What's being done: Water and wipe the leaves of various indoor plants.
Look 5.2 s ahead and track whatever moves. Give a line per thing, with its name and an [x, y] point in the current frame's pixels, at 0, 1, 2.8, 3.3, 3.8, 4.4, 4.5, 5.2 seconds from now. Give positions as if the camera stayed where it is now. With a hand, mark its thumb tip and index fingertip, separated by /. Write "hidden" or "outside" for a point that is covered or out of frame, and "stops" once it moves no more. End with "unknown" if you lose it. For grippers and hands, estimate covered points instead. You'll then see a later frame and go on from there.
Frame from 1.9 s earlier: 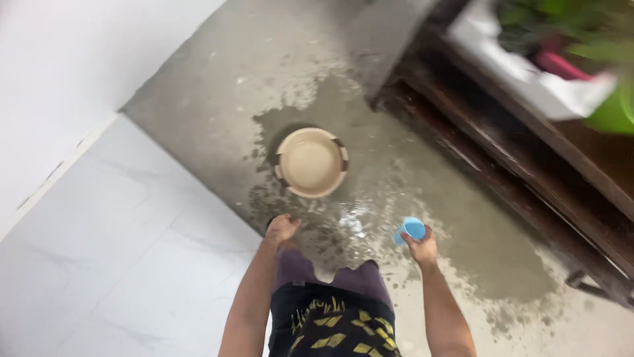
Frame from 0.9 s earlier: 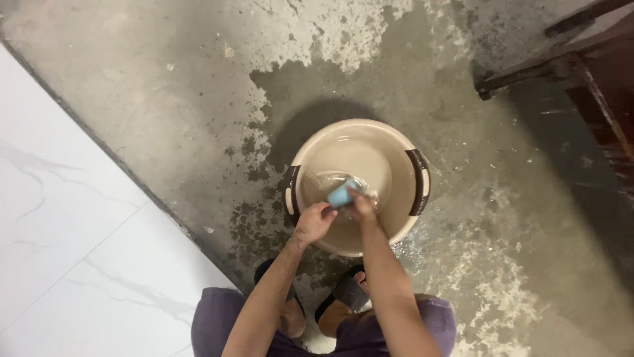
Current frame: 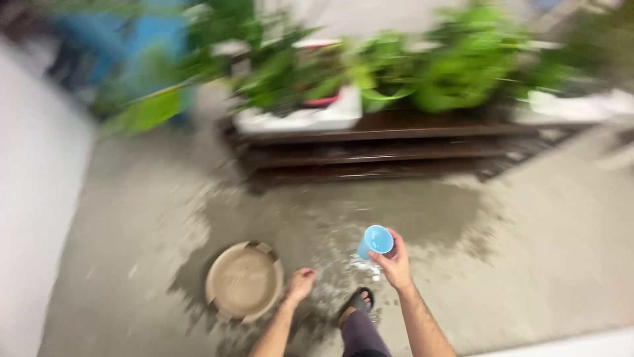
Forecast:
light blue plastic cup: [375, 242] outside outside outside outside [495, 222] [481, 232] [374, 262]
left hand: [320, 270]/[318, 271] [625, 155]/[625, 158] outside outside outside [415, 278]/[405, 276] [406, 294]/[398, 294] [363, 318]/[360, 322]
right hand: [370, 253]/[383, 230] outside outside unknown

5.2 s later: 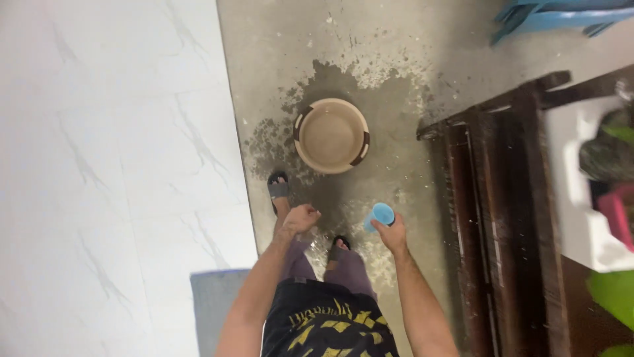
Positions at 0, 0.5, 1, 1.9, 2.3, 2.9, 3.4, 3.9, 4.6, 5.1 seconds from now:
light blue plastic cup: [379, 217] [333, 140] [307, 120] [338, 148] [355, 290] outside outside outside outside outside
left hand: [320, 212]/[313, 210] [299, 129]/[297, 129] [296, 117]/[293, 118] [323, 128]/[325, 134] [361, 241]/[356, 250] outside outside outside outside outside
right hand: [372, 220]/[387, 211] [328, 140]/[339, 138] [314, 114]/[315, 119] [324, 150]/[353, 152] [336, 285]/[369, 295] outside outside outside outside unknown

